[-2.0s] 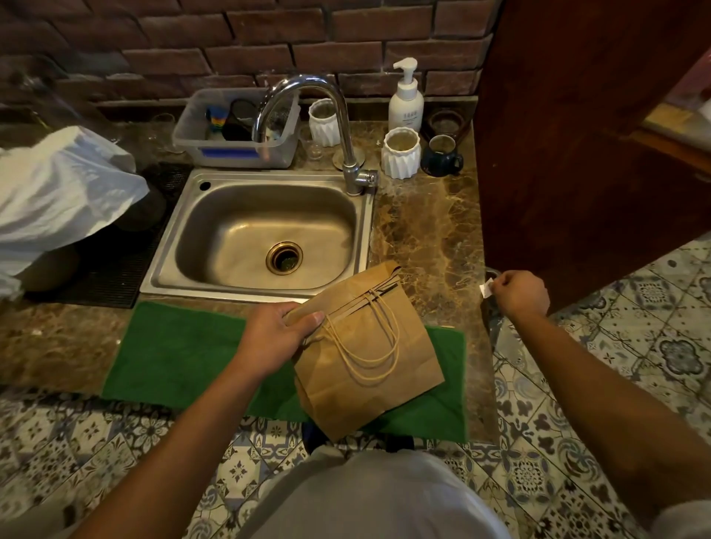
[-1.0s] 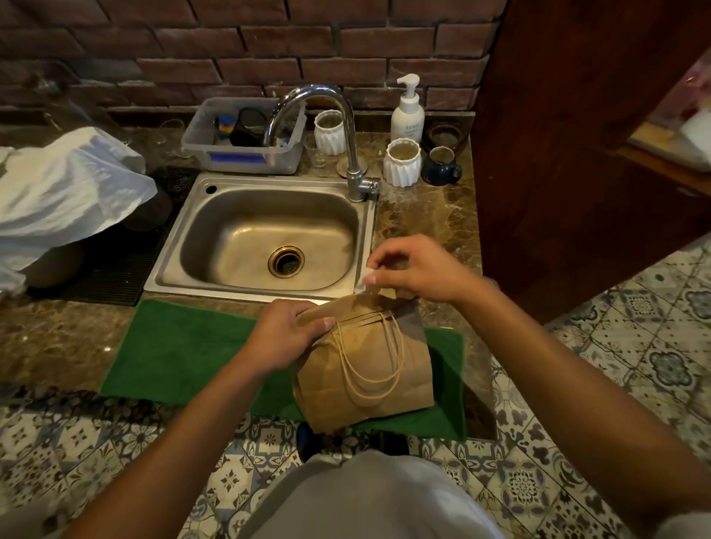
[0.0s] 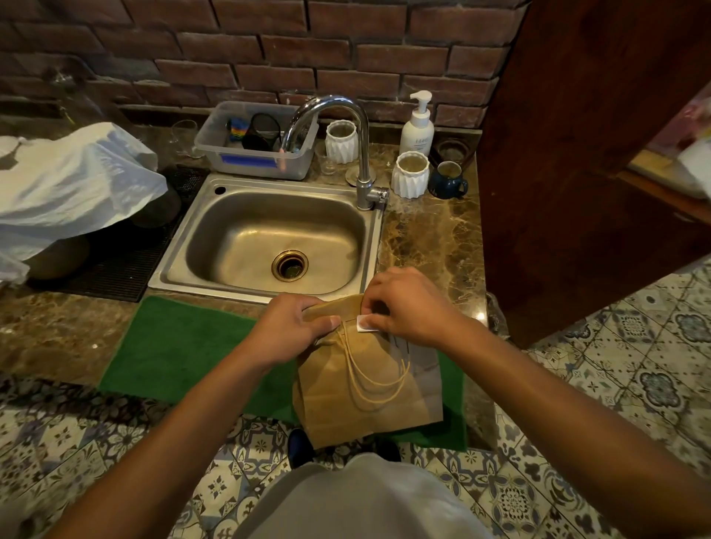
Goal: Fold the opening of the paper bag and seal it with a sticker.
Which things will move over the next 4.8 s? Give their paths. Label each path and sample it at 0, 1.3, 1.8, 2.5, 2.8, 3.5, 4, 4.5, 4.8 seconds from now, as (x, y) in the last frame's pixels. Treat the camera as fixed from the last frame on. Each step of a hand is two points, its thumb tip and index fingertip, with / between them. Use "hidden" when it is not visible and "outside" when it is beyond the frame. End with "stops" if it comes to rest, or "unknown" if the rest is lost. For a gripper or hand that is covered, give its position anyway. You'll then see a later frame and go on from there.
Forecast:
brown paper bag: (366, 370) (376, 358) (376, 360) (370, 364) (371, 369) (369, 360) (365, 354) (374, 346) (380, 340)
small white sticker: (366, 323) (384, 319) (387, 320) (384, 326) (381, 327) (373, 318) (368, 311) (367, 300) (365, 294)
left hand: (341, 318)/(342, 320) (355, 305)/(351, 313) (359, 309)/(352, 317) (359, 310)/(351, 319) (357, 313)/(351, 322) (346, 306)/(345, 312) (339, 299)/(336, 305) (337, 294)/(338, 291) (335, 291)/(337, 289)
right hand: (355, 319)/(363, 312) (366, 309)/(380, 308) (364, 329)/(380, 309) (367, 330)/(369, 315) (373, 336)/(373, 320) (387, 328)/(393, 306) (407, 297)/(411, 303) (412, 278)/(412, 288) (410, 262)/(402, 258)

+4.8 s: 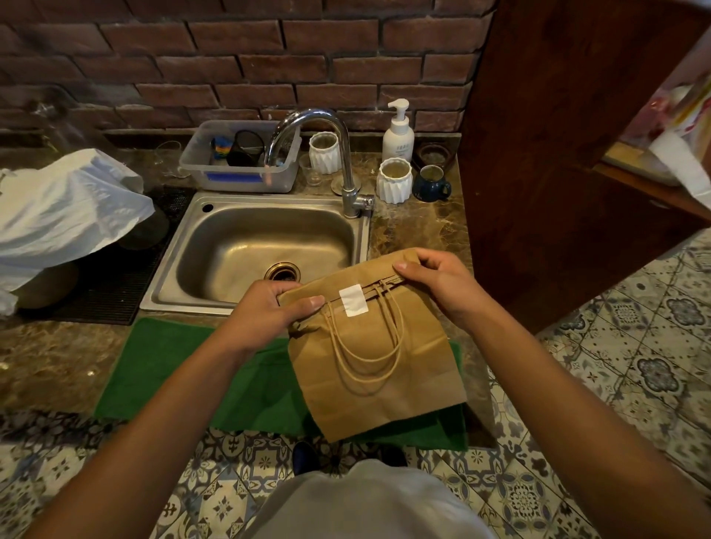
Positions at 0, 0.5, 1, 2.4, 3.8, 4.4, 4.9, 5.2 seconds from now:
brown paper bag: (371, 345) (374, 345) (373, 356) (356, 315) (368, 358) (371, 363) (368, 360) (365, 359)
small white sticker: (353, 300) (349, 301) (341, 329) (331, 299) (347, 338) (353, 345) (360, 340) (360, 333)
left hand: (323, 299)/(326, 297) (322, 305)/(321, 300) (344, 305)/(341, 320) (321, 275)/(319, 295) (350, 321)/(340, 331) (348, 342)/(333, 346) (355, 332)/(339, 334) (352, 326)/(334, 331)
right hand: (395, 266)/(388, 262) (391, 256)/(384, 247) (370, 270)/(363, 261) (340, 290)/(353, 297) (346, 324)/(361, 303) (350, 339)/(368, 319) (352, 330)/(364, 322) (360, 326)/(367, 320)

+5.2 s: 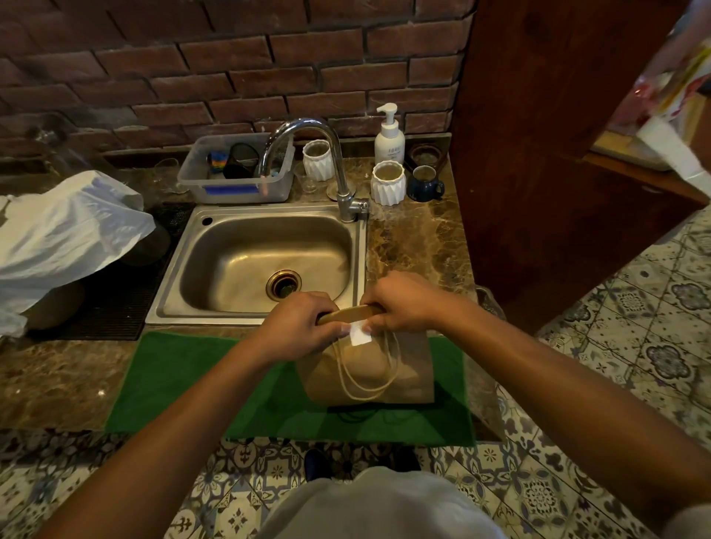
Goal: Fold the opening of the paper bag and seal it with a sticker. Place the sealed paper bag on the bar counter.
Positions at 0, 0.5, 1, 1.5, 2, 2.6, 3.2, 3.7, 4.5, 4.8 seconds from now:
brown paper bag: (367, 358) (366, 357) (361, 344) (373, 330) (379, 327) (394, 319) (385, 332) (369, 356) (443, 412) (594, 499)
small white sticker: (360, 332) (366, 325) (355, 298) (371, 279) (376, 278) (394, 279) (414, 301) (405, 328) (475, 393) (652, 482)
left hand: (351, 326)/(335, 332) (327, 326)/(325, 313) (311, 292)/(312, 293) (321, 276)/(326, 283) (320, 273)/(330, 281) (329, 249)/(340, 251) (362, 247)/(370, 233) (370, 267)/(380, 256) (459, 312)/(474, 310) (633, 393)/(658, 397)
right hand: (360, 326)/(367, 319) (377, 326)/(391, 322) (388, 279)/(406, 288) (421, 241)/(415, 257) (426, 237)/(423, 251) (464, 251)/(454, 251) (464, 299)/(477, 282) (404, 332)/(424, 330) (455, 384)/(478, 380) (615, 487)/(657, 481)

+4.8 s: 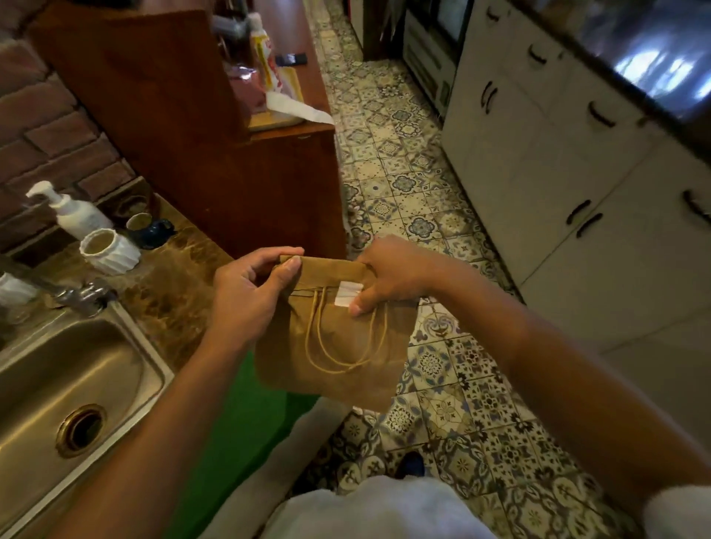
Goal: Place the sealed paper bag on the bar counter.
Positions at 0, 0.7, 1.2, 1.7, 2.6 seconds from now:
brown paper bag: (336, 330) (630, 263) outside outside outside
small white sticker: (348, 293) (653, 231) outside outside outside
left hand: (295, 257)/(301, 248) (608, 180)/(625, 164) outside outside outside
right hand: (348, 314)/(360, 291) outside outside outside outside

